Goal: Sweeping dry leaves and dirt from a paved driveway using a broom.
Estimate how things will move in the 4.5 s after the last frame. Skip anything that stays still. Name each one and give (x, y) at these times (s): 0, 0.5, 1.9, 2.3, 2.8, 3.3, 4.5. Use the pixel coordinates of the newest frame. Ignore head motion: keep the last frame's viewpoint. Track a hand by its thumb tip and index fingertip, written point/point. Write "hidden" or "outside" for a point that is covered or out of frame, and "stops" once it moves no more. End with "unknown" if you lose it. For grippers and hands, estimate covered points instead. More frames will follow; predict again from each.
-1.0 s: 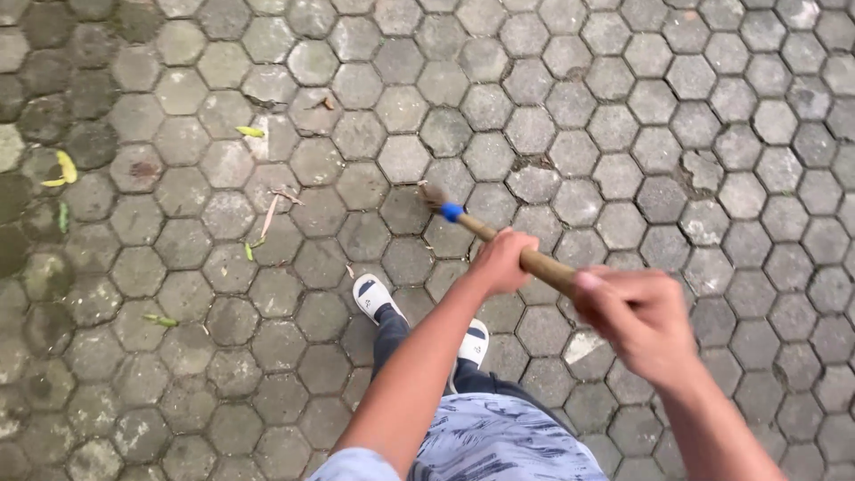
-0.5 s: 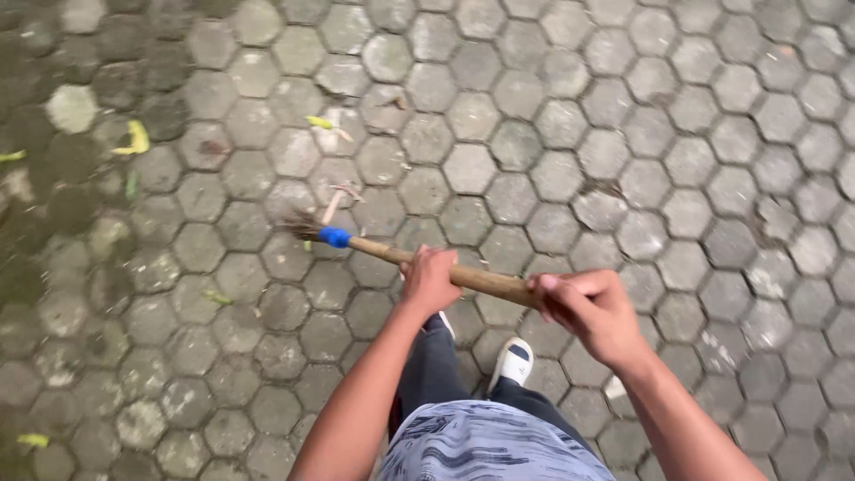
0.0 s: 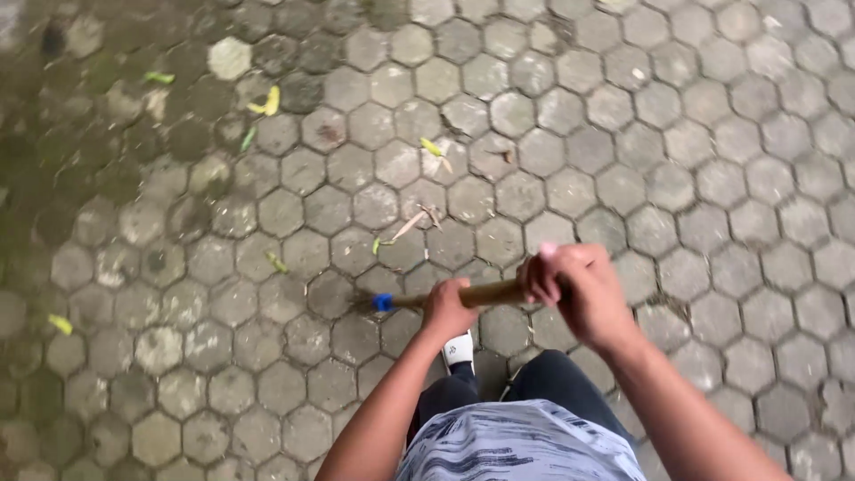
wooden-handled broom with blue collar: (454, 297) (442, 166) (411, 167) (310, 84) (235, 190) (102, 212) outside
left hand: (474, 303)/(467, 300) (463, 174)/(456, 172) (425, 169)/(425, 169) (348, 89)/(346, 93) (281, 175)/(277, 182) (199, 201)/(184, 203) outside
right hand: (546, 248)/(554, 298) (467, 126)/(501, 144) (404, 81)/(442, 82) outside/(320, 17) (205, 128)/(212, 143) outside/(17, 151) outside

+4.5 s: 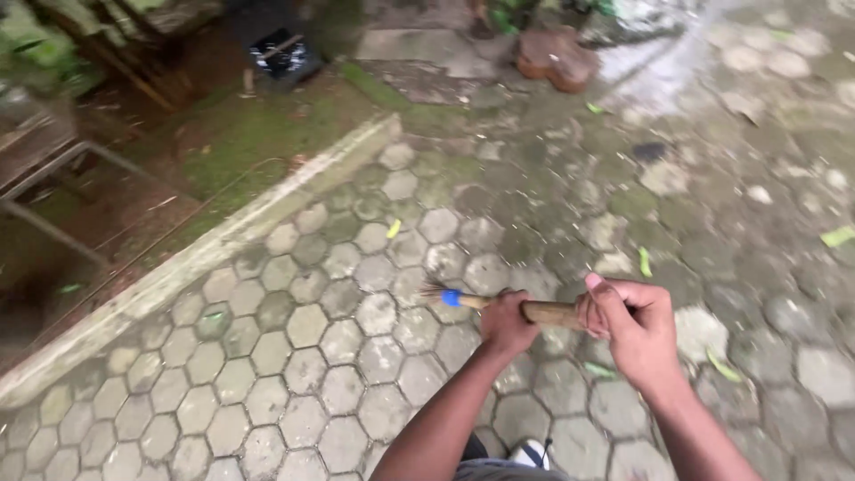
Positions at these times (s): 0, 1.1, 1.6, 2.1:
wooden-handled broom with blue collar: (514, 309) (413, 147) (505, 126) (683, 160)
yellow-green leaf: (393, 228) (393, 228) (393, 228) (662, 118)
left hand: (534, 312)/(533, 307) (443, 182)/(440, 179) (521, 167)/(521, 162) (686, 207)/(688, 201)
right hand: (594, 282)/(600, 328) (404, 100)/(404, 117) (548, 73)/(537, 85) (733, 117)/(719, 139)

